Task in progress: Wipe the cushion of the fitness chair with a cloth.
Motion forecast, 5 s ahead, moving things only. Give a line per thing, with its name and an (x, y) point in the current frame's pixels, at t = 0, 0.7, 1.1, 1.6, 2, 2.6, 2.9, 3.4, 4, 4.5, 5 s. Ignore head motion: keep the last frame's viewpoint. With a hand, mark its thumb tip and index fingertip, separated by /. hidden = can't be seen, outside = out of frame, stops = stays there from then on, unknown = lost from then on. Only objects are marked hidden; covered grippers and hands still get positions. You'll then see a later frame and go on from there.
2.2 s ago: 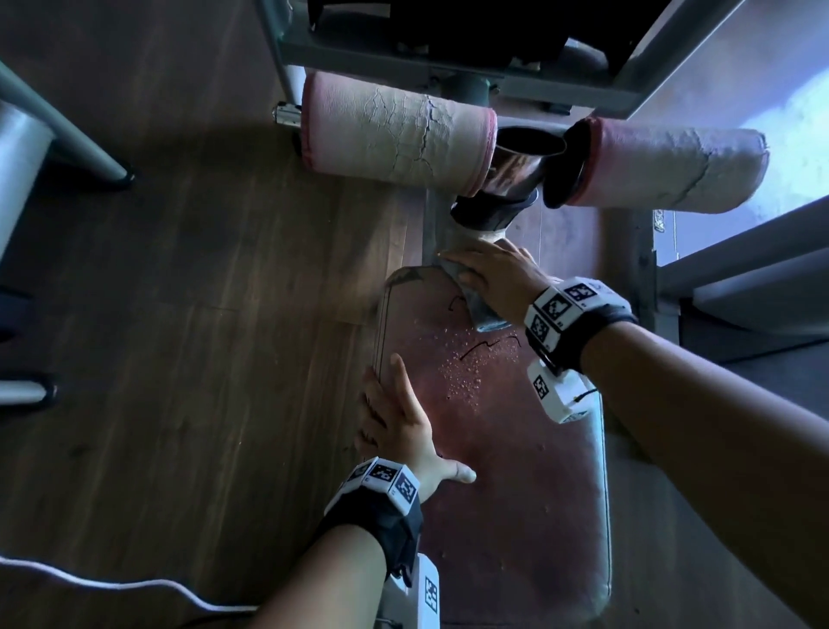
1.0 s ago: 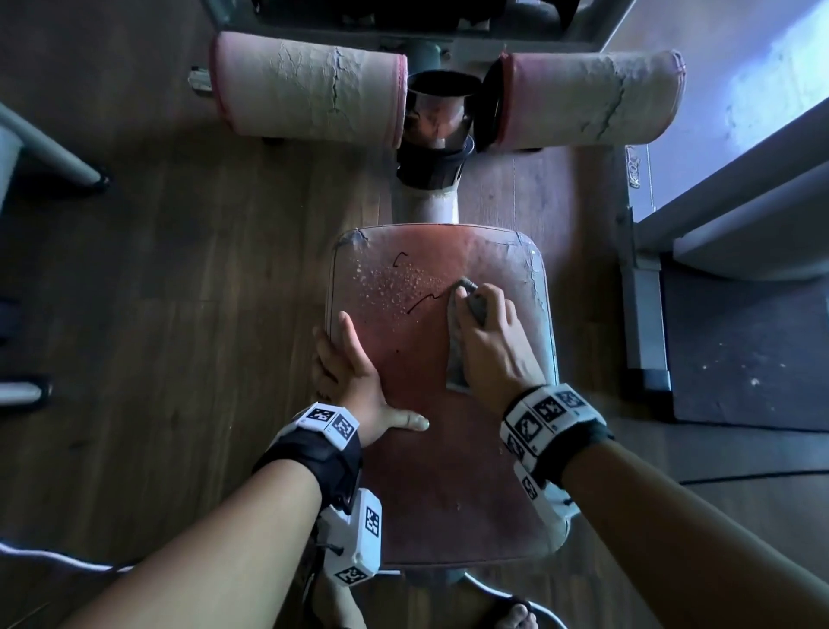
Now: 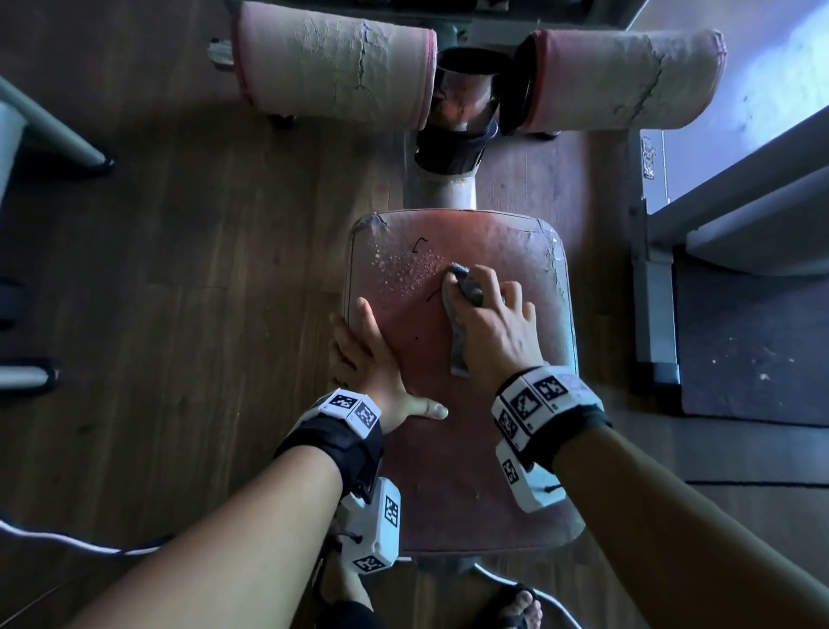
grey cloth: (460, 318) (441, 327) (420, 337) (419, 298) (430, 285) (387, 264) (461, 309) (440, 253) (508, 328) (424, 315) (424, 315)
left hand: (452, 410)/(358, 299) (417, 385)/(355, 301) (372, 402)/(340, 336) (374, 394)/(350, 336) (375, 394)/(341, 331) (369, 392)/(335, 331) (372, 402)/(341, 334) (372, 390)/(336, 328) (371, 399)/(339, 334) (374, 391)/(342, 332) (365, 397)/(339, 336)
right hand: (458, 363)/(451, 277) (442, 347)/(427, 288) (413, 362)/(403, 295) (421, 313)/(413, 250) (419, 310)/(426, 239) (360, 288)/(349, 245) (442, 314)/(443, 265) (411, 255)/(421, 207) (487, 333)/(507, 285) (444, 316)/(450, 251) (505, 338)/(553, 296)

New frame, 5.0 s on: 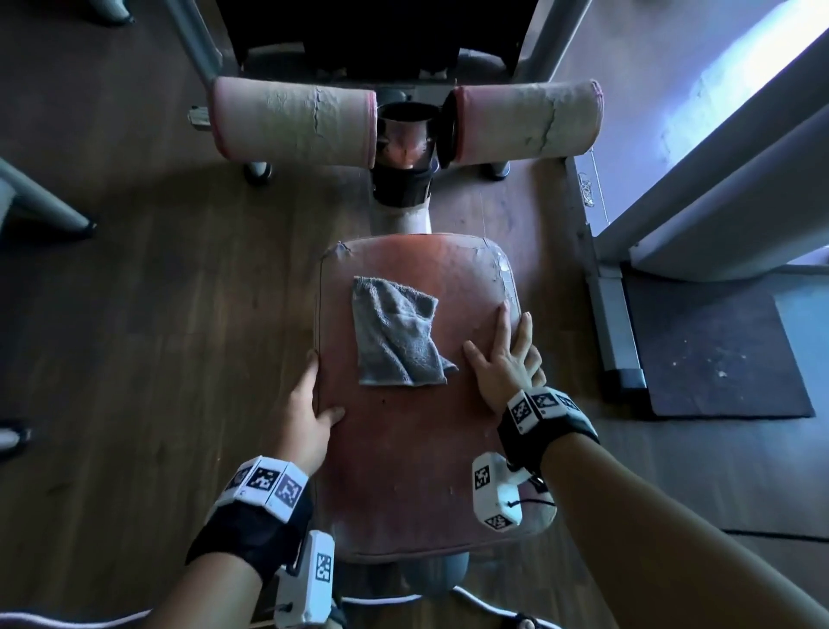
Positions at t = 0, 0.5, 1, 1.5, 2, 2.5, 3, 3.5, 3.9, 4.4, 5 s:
grey cloth: (395, 333) (401, 334) (373, 296) (349, 315) (346, 324) (347, 326) (348, 342) (348, 365) (350, 367) (342, 411) (339, 461)
left hand: (340, 411)/(313, 356) (414, 354)/(399, 300) (398, 330)/(388, 269) (350, 310)/(319, 272) (345, 316)/(318, 279) (342, 327)/(319, 287) (340, 344)/(313, 300) (342, 373)/(316, 330) (346, 373)/(315, 336) (338, 427)/(314, 391) (354, 472)/(309, 438)
right hand: (464, 344)/(502, 303) (463, 346)/(501, 305) (463, 347)/(500, 306) (464, 348)/(502, 307) (463, 351)/(501, 309) (463, 347)/(502, 307) (465, 347)/(502, 306) (465, 347)/(502, 306) (465, 345)/(503, 306) (497, 403)/(532, 358) (493, 461)/(529, 407)

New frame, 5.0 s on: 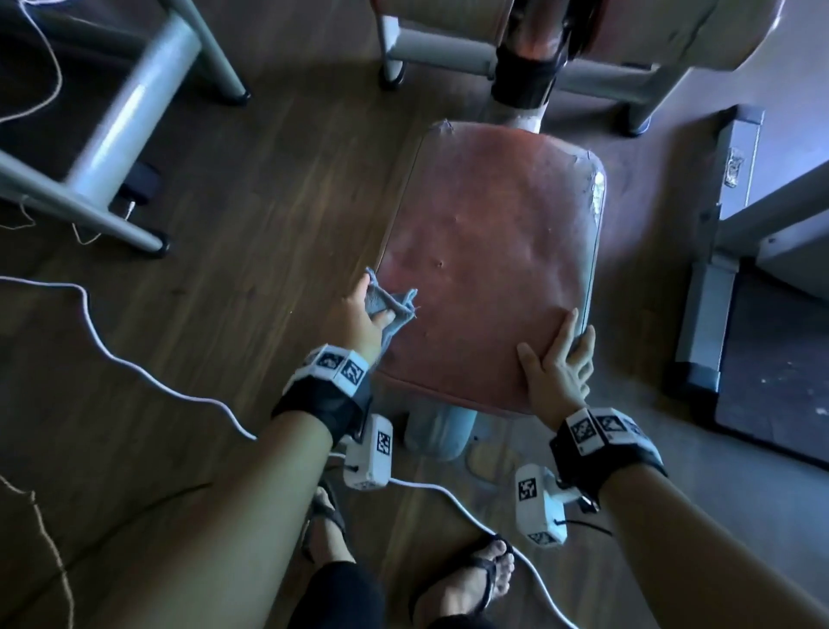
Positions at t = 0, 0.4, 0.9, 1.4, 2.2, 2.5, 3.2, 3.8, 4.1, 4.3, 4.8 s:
grey cloth: (387, 309) (385, 356) (418, 385) (412, 380) (424, 385) (440, 386) (398, 361) (449, 329) (439, 319) (462, 334) (541, 387)
left hand: (398, 310)/(369, 276) (390, 357)/(355, 318) (434, 387)/(378, 379) (432, 382)/(375, 367) (449, 392)/(401, 364) (471, 402)/(428, 373) (412, 366)/(379, 332) (383, 326)/(384, 290) (357, 363)/(339, 339) (376, 355)/(364, 313) (378, 362)/(378, 312)
right hand: (522, 343)/(574, 309) (524, 345)/(575, 309) (552, 387)/(581, 339) (555, 388)/(581, 340) (556, 390)/(583, 342) (557, 396)/(578, 354) (561, 405)/(577, 357) (509, 362)/(534, 321) (437, 333)/(433, 292) (460, 360)/(470, 310) (524, 405)/(579, 385)

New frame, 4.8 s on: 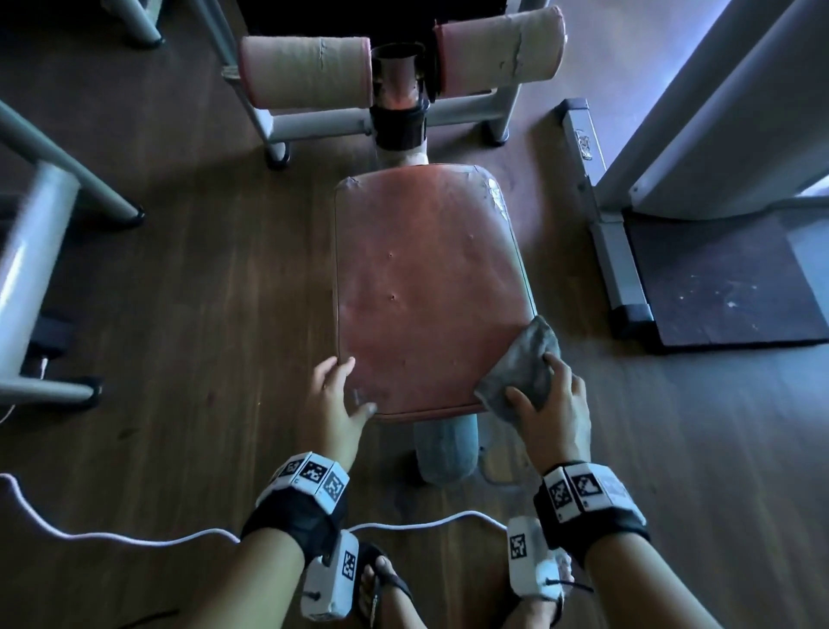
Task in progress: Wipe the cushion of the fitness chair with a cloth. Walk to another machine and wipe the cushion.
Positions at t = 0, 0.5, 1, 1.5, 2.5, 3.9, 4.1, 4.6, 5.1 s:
grey cloth: (521, 370) (520, 368) (507, 392) (496, 395) (486, 394) hidden hidden hidden hidden
right hand: (514, 390)/(549, 354) (499, 371)/(557, 353) (490, 390)/(554, 389) (477, 393)/(545, 389) (455, 402)/(526, 382) unknown

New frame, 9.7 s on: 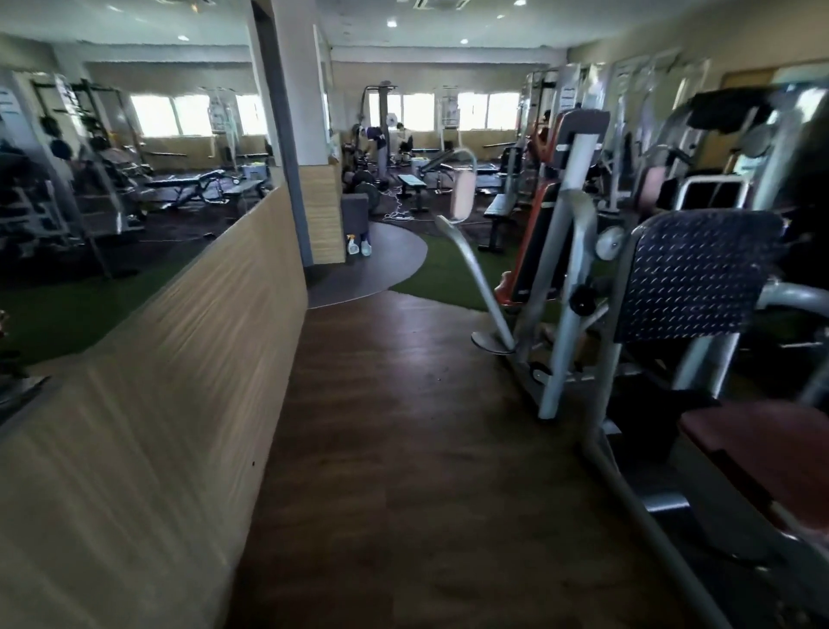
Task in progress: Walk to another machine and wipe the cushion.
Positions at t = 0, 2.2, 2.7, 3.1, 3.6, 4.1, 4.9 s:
grey cloth: hidden hidden hidden hidden (820, 490) (814, 498) (805, 503)

